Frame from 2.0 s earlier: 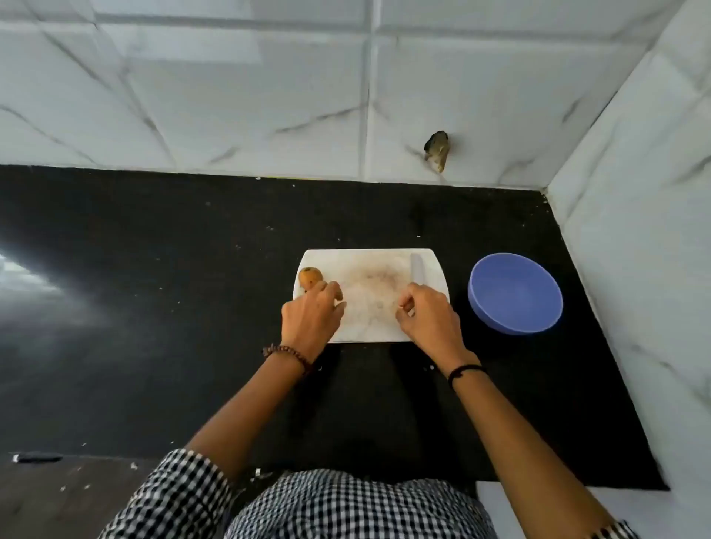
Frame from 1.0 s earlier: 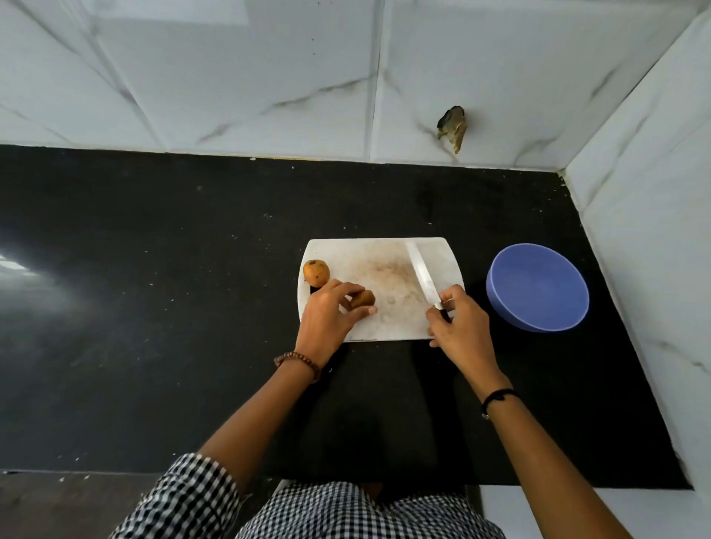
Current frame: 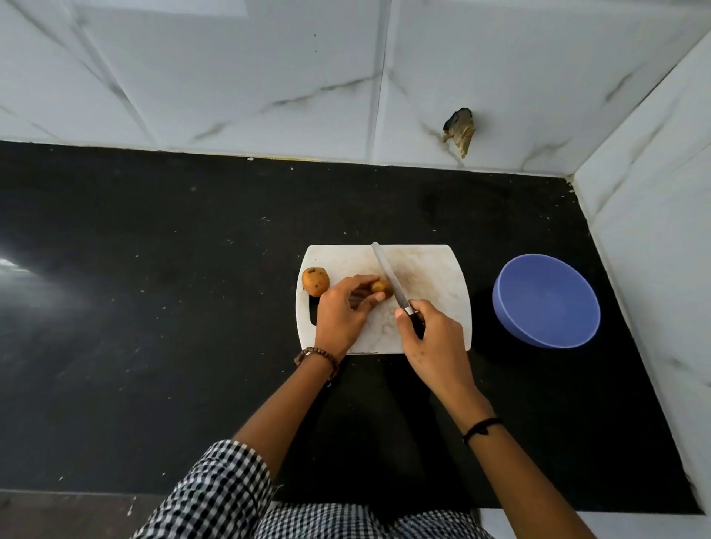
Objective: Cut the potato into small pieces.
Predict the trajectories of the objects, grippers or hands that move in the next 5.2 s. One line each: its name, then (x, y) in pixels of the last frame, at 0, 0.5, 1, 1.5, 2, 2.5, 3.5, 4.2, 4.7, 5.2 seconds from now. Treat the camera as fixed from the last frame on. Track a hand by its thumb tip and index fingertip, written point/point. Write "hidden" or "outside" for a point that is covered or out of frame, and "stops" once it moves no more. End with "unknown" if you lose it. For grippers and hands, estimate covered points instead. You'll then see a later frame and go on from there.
black-handled knife: (399, 293) (398, 297) (397, 295) (379, 278) (390, 318) (420, 364) (413, 255) (404, 245) (424, 256) (404, 291)
small brown potato: (380, 288) (380, 289) (383, 288) (380, 289) (379, 286) (374, 286) (352, 270) stops
left hand: (383, 294)/(380, 278) (383, 297)/(381, 281) (381, 293)/(383, 280) (375, 293)/(377, 282) (376, 296)/(373, 286) (378, 299)/(375, 291) (360, 276)/(352, 265) (377, 289)/(382, 260) (398, 296)/(388, 284) (394, 304)/(390, 290)
right hand: (400, 307)/(401, 309) (400, 313)/(401, 321) (397, 313)/(403, 310) (381, 306)/(398, 283) (395, 342)/(411, 316) (426, 381)/(432, 381) (396, 290)/(414, 292) (387, 290)/(408, 276) (415, 279)/(420, 291) (405, 309)/(410, 321)

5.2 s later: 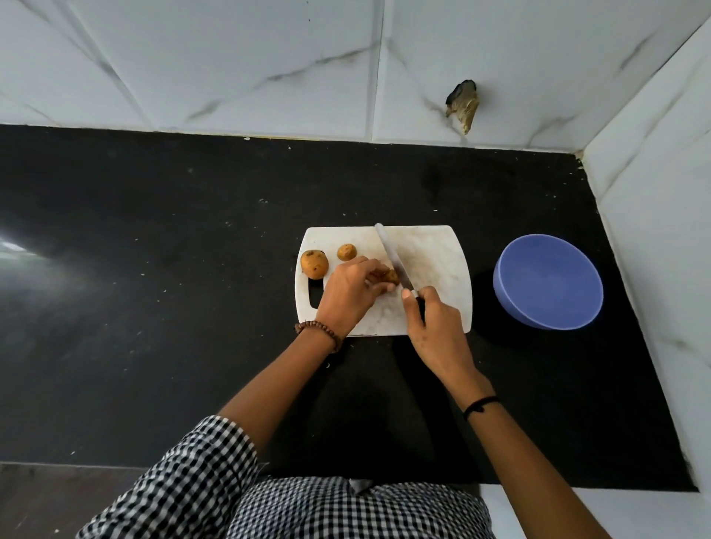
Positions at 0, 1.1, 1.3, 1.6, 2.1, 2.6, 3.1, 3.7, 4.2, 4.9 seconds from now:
black-handled knife: (402, 273) (390, 270) (390, 271) (396, 283) (415, 323) (431, 342) (427, 281) (409, 239) (419, 247) (398, 273)
cut potato piece: (387, 275) (388, 277) (390, 278) (397, 286) (399, 287) (399, 289) (401, 289) (394, 281) stops
brown-skinned potato quarter: hidden hidden hidden hidden hidden hidden (381, 288) (360, 275) hidden hidden
left hand: (393, 286)/(388, 272) (382, 282)/(389, 277) (381, 281)/(389, 275) (385, 291)/(397, 285) (384, 291)/(394, 287) (390, 291)/(389, 286) (386, 295)/(383, 286) (362, 275)/(350, 261) (389, 282)/(390, 266) (386, 276)/(387, 268)
right hand: (403, 291)/(409, 303) (395, 296)/(404, 296) (397, 298)/(404, 298) (404, 309)/(410, 308) (417, 345)/(426, 350) (442, 365)/(453, 374) (412, 320)/(431, 317) (391, 281)/(410, 272) (407, 285)/(419, 283) (398, 302)/(409, 304)

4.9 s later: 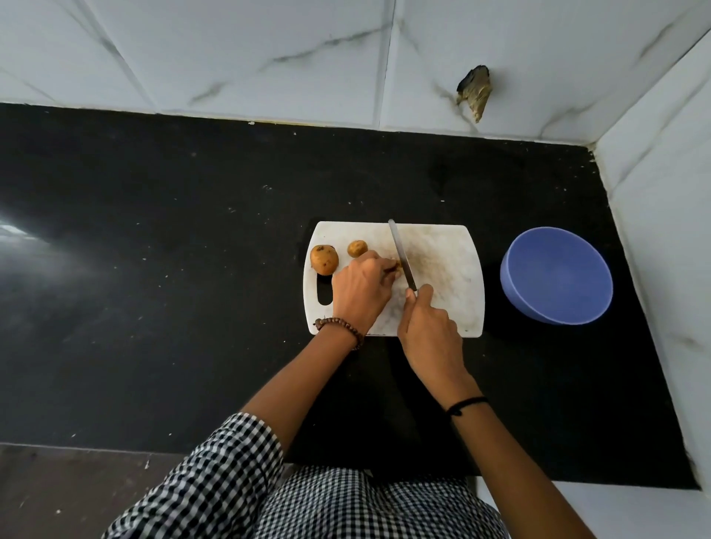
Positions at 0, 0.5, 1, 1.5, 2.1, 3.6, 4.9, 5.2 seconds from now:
black-handled knife: (404, 263) (400, 266) (424, 314) (438, 290) (391, 203) (420, 297) (409, 294) (417, 318)
cut potato piece: (397, 269) (395, 267) (400, 268) (388, 272) (379, 278) (402, 289) stops
small yellow potato chunk: hidden hidden hidden (403, 268) (390, 249) (386, 245) stops
left hand: (392, 266)/(393, 258) (388, 267)/(391, 260) (390, 267)/(393, 258) (384, 280)/(385, 267) (381, 285)/(377, 269) (402, 289)/(399, 276) stops
right hand: (404, 293)/(414, 295) (401, 293)/(412, 298) (433, 343)/(441, 353) (430, 308)/(442, 324) (387, 247)/(401, 238) (424, 320)/(424, 336) (409, 322)/(418, 328) (421, 346)/(428, 352)

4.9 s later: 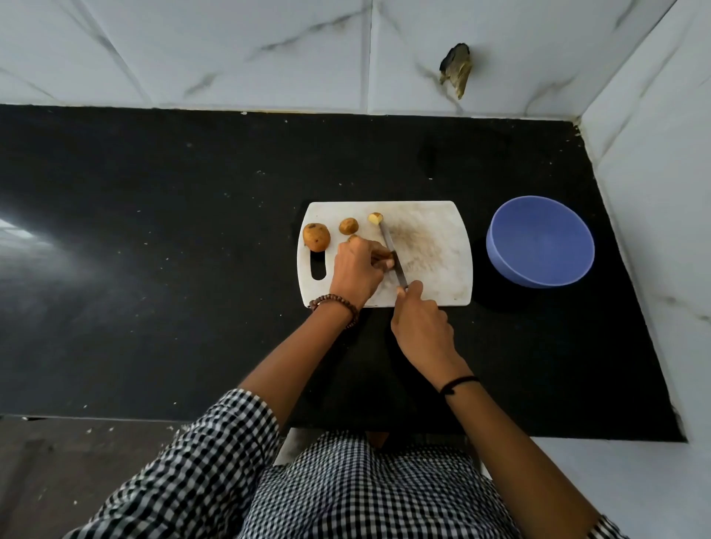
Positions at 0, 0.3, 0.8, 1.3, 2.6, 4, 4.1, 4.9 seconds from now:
black-handled knife: (397, 264) (405, 286) (422, 303) (417, 258) (396, 263) (405, 303) (407, 304) (404, 213)
right hand: (398, 290)/(407, 297) (409, 312)/(417, 319) (433, 320)/(441, 338) (420, 273)/(425, 295) (396, 285)/(400, 297) (408, 335)/(417, 334) (413, 338)/(422, 338) (400, 257)/(404, 248)

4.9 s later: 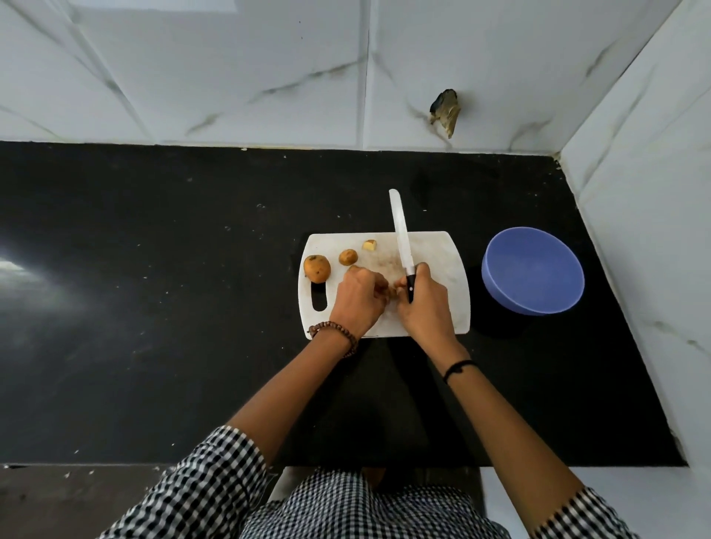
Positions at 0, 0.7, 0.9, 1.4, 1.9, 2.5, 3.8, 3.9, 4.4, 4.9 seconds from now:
black-handled knife: (403, 244) (446, 209) (426, 201) (384, 203) (419, 234) (424, 262) (394, 271) (393, 269) (405, 304) (444, 320)
cut potato piece: (392, 290) (432, 255) stops
small yellow potato chunk: (370, 244) (370, 244) (374, 250) (383, 265) (393, 280) stops
left hand: (384, 293)/(387, 290) (426, 253)/(430, 249) (400, 246)/(407, 236) (367, 233)/(365, 242) (390, 284)/(393, 268) (395, 277)/(390, 271) (388, 279)/(392, 274) stops
right hand: (400, 287)/(404, 279) (437, 250)/(448, 241) (425, 240)/(431, 235) (378, 235)/(387, 233) (401, 274)/(418, 254) (412, 285)/(419, 298) (399, 298)/(406, 282) (398, 300)/(406, 281) (411, 330)/(420, 305) (449, 340)/(451, 346)

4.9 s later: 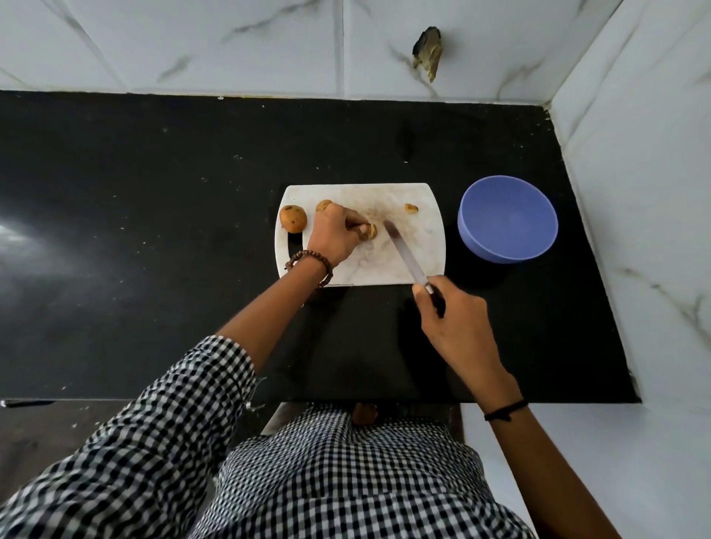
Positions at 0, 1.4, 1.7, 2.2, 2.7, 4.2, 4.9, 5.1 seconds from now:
black-handled knife: (413, 266) (380, 210) (374, 225) (373, 221) (364, 212) (389, 206) (390, 182) (418, 171)
small yellow potato chunk: (370, 231) (369, 227) (368, 227) (367, 229) (367, 228) (368, 228) (383, 218) (409, 209)
left hand: (360, 228)/(365, 227) (361, 233)/(366, 222) (362, 228)/(369, 226) (362, 227)/(369, 221) (358, 228)/(366, 223) (355, 235)/(358, 216) (374, 221)/(382, 217) (400, 210)/(408, 205)
right hand: (417, 284)/(421, 291) (378, 229)/(384, 222) (375, 244)/(380, 229) (374, 258)/(391, 227) (366, 255)/(381, 221) (382, 241)/(391, 227) (384, 220)/(392, 206) (411, 209)/(421, 196)

